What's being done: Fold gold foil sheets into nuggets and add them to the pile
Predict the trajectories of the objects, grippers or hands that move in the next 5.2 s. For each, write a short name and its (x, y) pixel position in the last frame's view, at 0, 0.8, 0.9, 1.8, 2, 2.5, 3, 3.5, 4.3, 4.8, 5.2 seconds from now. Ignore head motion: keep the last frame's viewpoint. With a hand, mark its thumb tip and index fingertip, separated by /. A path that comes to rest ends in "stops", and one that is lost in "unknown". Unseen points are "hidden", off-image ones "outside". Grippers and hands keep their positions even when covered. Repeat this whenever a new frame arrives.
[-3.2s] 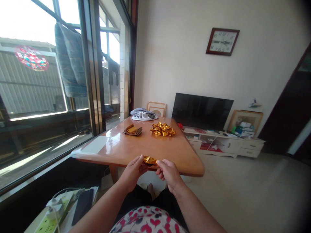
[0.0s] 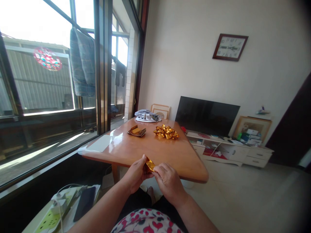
gold foil nugget: (150, 166) (150, 177) (152, 176) (155, 165) (155, 166) (155, 166) (155, 166) (156, 167) (155, 168) (156, 163) (157, 163)
left hand: (148, 155)/(152, 162) (153, 161)/(159, 167) (152, 159)/(160, 166) (155, 165)/(155, 161) (156, 165)/(155, 162) (156, 164)/(155, 161) (156, 164)/(155, 163) (156, 163)/(155, 164) (154, 161)/(157, 163) (148, 161)/(151, 159) (151, 160)/(153, 159)
right hand: (155, 173)/(153, 174) (156, 167)/(154, 167) (158, 165)/(157, 168) (160, 166)/(159, 165) (159, 167)/(158, 167) (160, 166)/(158, 168) (161, 166)/(157, 170) (162, 164)/(161, 172) (163, 166)/(164, 174) (166, 163)/(166, 172) (165, 166)/(164, 172)

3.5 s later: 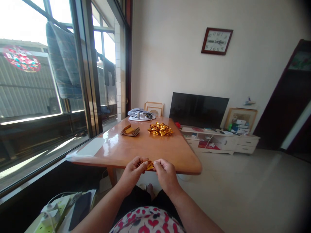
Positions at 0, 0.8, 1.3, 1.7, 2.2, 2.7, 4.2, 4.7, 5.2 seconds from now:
gold foil nugget: (150, 166) (149, 167) (150, 161) (151, 161) (151, 162) (150, 162) stops
left hand: (149, 162)/(149, 163) (147, 160)/(150, 162) (142, 160)/(144, 158) (144, 159)/(146, 158) (146, 159)/(147, 160) (144, 158)/(144, 159) (142, 162)/(143, 158) (142, 162)/(145, 161) (142, 163)/(145, 161)
right hand: (156, 162)/(155, 170) (157, 163)/(158, 172) (160, 161)/(160, 169) (159, 163)/(158, 169) (158, 163)/(158, 169) (159, 161)/(160, 169) (158, 164)/(156, 163) stops

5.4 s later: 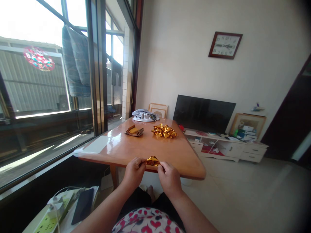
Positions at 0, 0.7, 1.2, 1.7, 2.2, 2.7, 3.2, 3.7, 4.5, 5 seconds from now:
gold foil nugget: (153, 161) (152, 163) (151, 155) (151, 151) (151, 146) (155, 142) (162, 137) (166, 136) (171, 134) (173, 133)
left hand: (145, 164)/(148, 162) (144, 164)/(148, 164) (144, 159)/(145, 155) (143, 153)/(145, 151) (144, 148)/(145, 147) (149, 141)/(149, 139) (141, 129)/(140, 129) (141, 130)/(141, 131) (138, 129)/(137, 130) (137, 129)/(136, 130)
right hand: (162, 167)/(157, 166) (162, 167)/(158, 167) (162, 163)/(158, 159) (160, 158)/(157, 155) (158, 152)/(156, 152) (161, 144)/(161, 148) (165, 139)/(165, 141) unknown

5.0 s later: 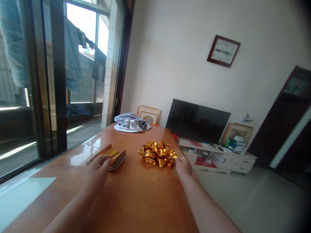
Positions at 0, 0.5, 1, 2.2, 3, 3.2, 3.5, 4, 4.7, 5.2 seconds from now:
left hand: (111, 159)/(110, 158) (106, 158)/(106, 158) (109, 161)/(105, 158) (113, 164)/(114, 162) (114, 164)/(115, 162) (115, 163)/(116, 160) (114, 164)/(115, 163) (112, 161)/(112, 164) (111, 160)/(108, 164) (107, 159)/(105, 160)
right hand: (179, 159)/(177, 163) (173, 165)/(174, 172) (183, 169)/(183, 175) (178, 172)/(178, 178) stops

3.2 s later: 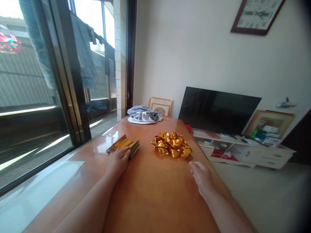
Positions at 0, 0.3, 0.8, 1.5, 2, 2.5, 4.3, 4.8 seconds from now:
left hand: (129, 151)/(130, 149) (128, 152)/(129, 151) (127, 150)/(127, 152) (126, 149)/(123, 152) (121, 147)/(120, 149) (122, 150)/(123, 151) (98, 147)/(101, 149) unknown
right hand: (191, 162)/(192, 169) (191, 162)/(191, 169) (191, 162)/(191, 169) (191, 162)/(192, 170) (191, 163)/(192, 169) (190, 163)/(191, 169) (136, 163)/(137, 153) (128, 160)/(130, 154)

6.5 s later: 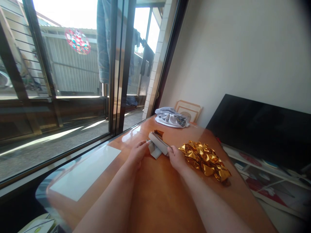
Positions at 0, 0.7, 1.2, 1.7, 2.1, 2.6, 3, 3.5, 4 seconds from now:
stack of gold foil sheets: (159, 141) (158, 142) (156, 148) (155, 147) stops
white-backed gold foil sheet: (155, 151) (146, 153) (138, 141) (156, 151) (183, 189) (199, 192) (200, 185) (202, 197) (202, 204)
left hand: (149, 142)/(147, 141) (135, 137)/(138, 141) (120, 133)/(125, 135) (143, 135)/(148, 139) (180, 157)/(182, 168) (190, 174)/(186, 171) (194, 198)/(197, 194) (188, 190)/(194, 200) (192, 203)/(194, 207)
right hand: (169, 148)/(168, 153) (168, 148)/(167, 152) (159, 159)/(159, 154) (177, 167)/(174, 162) (210, 188)/(196, 185) (214, 191)/(211, 191) (212, 191)/(209, 188) (213, 193)/(211, 192) (212, 221)/(209, 210)

